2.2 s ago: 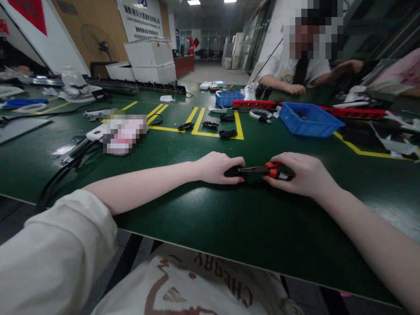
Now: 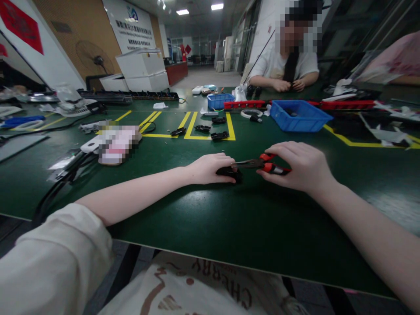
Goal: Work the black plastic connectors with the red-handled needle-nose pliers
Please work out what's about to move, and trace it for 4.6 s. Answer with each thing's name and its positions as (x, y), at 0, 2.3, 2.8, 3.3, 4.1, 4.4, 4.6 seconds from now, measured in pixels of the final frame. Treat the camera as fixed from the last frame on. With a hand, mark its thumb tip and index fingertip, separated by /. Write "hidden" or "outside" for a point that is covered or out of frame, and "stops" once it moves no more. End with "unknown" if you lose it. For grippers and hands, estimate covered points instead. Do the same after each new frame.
red-handled needle-nose pliers: (264, 164) (255, 198) (252, 151) (247, 153) (309, 143) (308, 143) (307, 139)
black plastic connector: (229, 173) (271, 142) stops
black plastic connector: (220, 136) (220, 136) (220, 140) (207, 152) (212, 166) stops
left hand: (234, 182)/(234, 174) (222, 140)/(224, 133) (217, 144)/(221, 143) (204, 156)/(210, 144) (209, 169)/(219, 159) stops
right hand: (260, 169)/(263, 157) (264, 196)/(256, 181) (248, 154)/(252, 149) (243, 155)/(250, 153) (303, 146)/(311, 142) (302, 147)/(314, 142) (299, 143)/(311, 138)

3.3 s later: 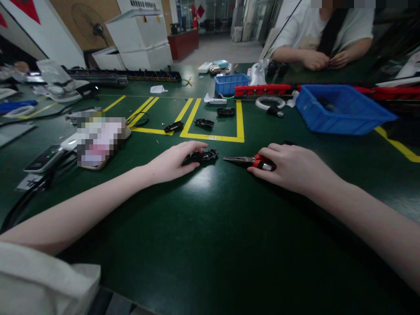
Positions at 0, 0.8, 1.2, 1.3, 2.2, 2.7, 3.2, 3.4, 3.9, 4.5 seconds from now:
red-handled needle-nose pliers: (256, 162) (350, 155) (348, 154) (349, 150) (259, 181) (259, 179) (263, 173) (264, 171) (264, 171) (261, 184)
black plastic connector: (203, 157) (207, 179) (207, 180) (208, 182) (215, 194) (219, 198) (221, 198) (217, 204) (218, 193) (214, 191)
left hand: (198, 164)/(207, 148) (201, 186)/(215, 173) (202, 188)/(217, 173) (203, 190)/(217, 176) (196, 186)/(222, 180) (223, 214)/(228, 170) (214, 201)/(235, 180) (224, 220)/(232, 199) (212, 199)/(227, 187) (215, 200)/(219, 194)
right hand: (250, 167)/(260, 162) (340, 159)/(353, 153) (337, 160)/(358, 153) (334, 155)/(355, 147) (254, 187)/(258, 170) (254, 186)/(259, 170) (257, 181)/(262, 166) (258, 179)/(265, 164) (259, 179)/(263, 163) (256, 191)/(256, 175)

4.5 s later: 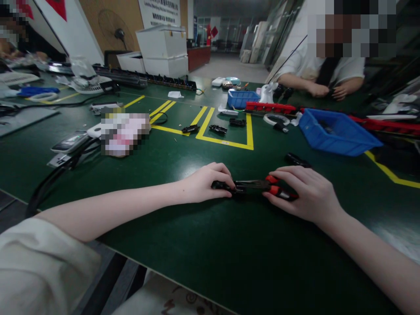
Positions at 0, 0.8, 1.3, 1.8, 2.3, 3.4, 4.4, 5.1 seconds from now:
left hand: (230, 195)/(234, 190) (230, 195)/(233, 191) (229, 194)/(236, 181) (227, 192)/(240, 177) (230, 197)/(234, 191) (230, 197)/(233, 191) (230, 198)/(238, 186) (228, 196)/(232, 189)

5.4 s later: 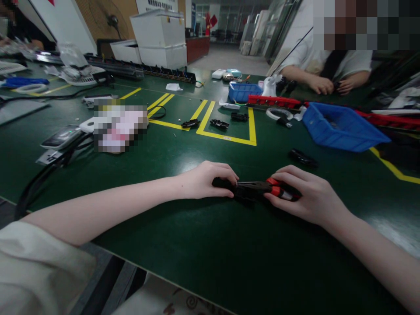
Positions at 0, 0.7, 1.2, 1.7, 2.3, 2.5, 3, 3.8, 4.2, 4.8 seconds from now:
black plastic connector: (231, 186) (231, 185) (239, 192) (242, 190) (233, 193) (232, 194) (235, 199) (229, 193) stops
left hand: (233, 196)/(237, 189) (234, 197)/(236, 188) (226, 182)/(241, 179) (247, 203)/(246, 162) (241, 205)/(253, 178) (243, 211)/(254, 179) (234, 204)/(244, 194) (237, 210)/(240, 194) (236, 202)/(239, 193) (236, 190)/(240, 192)

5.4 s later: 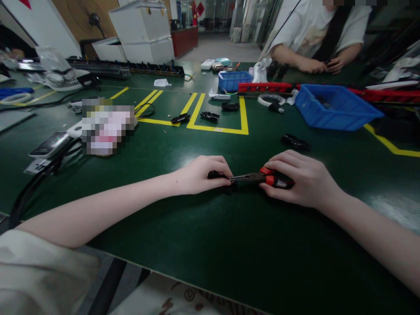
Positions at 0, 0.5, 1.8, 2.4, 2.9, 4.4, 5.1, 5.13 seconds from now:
red-handled needle-nose pliers: (266, 178) (269, 176) (271, 169) (269, 167) (274, 164) stops
left hand: (230, 183)/(232, 183) (228, 181)/(233, 177) (226, 182)/(227, 183) (234, 173)/(234, 175) (237, 169)/(237, 174) (231, 195)/(236, 183) stops
right hand: (263, 184)/(263, 173) (265, 180)/(266, 171) (266, 176)/(269, 165) (261, 172)/(256, 159) (241, 175)/(235, 172) (242, 182)/(238, 183) (245, 183)/(236, 177) (249, 182)/(241, 171)

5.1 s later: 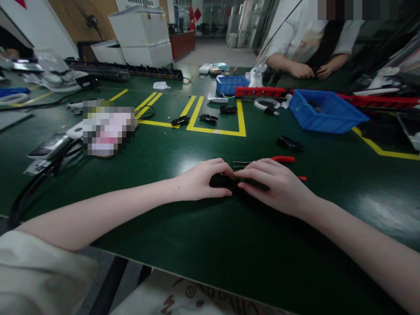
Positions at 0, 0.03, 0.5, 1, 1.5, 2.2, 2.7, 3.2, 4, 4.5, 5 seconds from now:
red-handled needle-nose pliers: (271, 164) (271, 164) (263, 163) (270, 167) (264, 173) (264, 172) (264, 173) (264, 174) (270, 171) (274, 161) (271, 164)
black plastic connector: (224, 182) (224, 181) (224, 184) (218, 173) (219, 175) (218, 175) (218, 175) (219, 174) (225, 171) (234, 163) (231, 166)
left hand: (232, 195)/(235, 181) (232, 194)/(237, 180) (229, 192)/(235, 181) (225, 181)/(228, 171) (225, 182)/(228, 173) (225, 182)/(228, 173) (225, 183)/(228, 174) (225, 181)/(228, 173) (230, 178)/(231, 170) (239, 169)/(238, 161) (241, 173)/(240, 158)
right hand: (243, 182)/(235, 176) (246, 181)/(239, 171) (265, 173)/(267, 157) (271, 176)/(271, 159) (268, 181)/(264, 163) (268, 180)/(266, 162) (268, 180)/(266, 164) (267, 182)/(266, 166) (277, 176)/(274, 161) (285, 165)/(273, 148) (281, 168)/(270, 155)

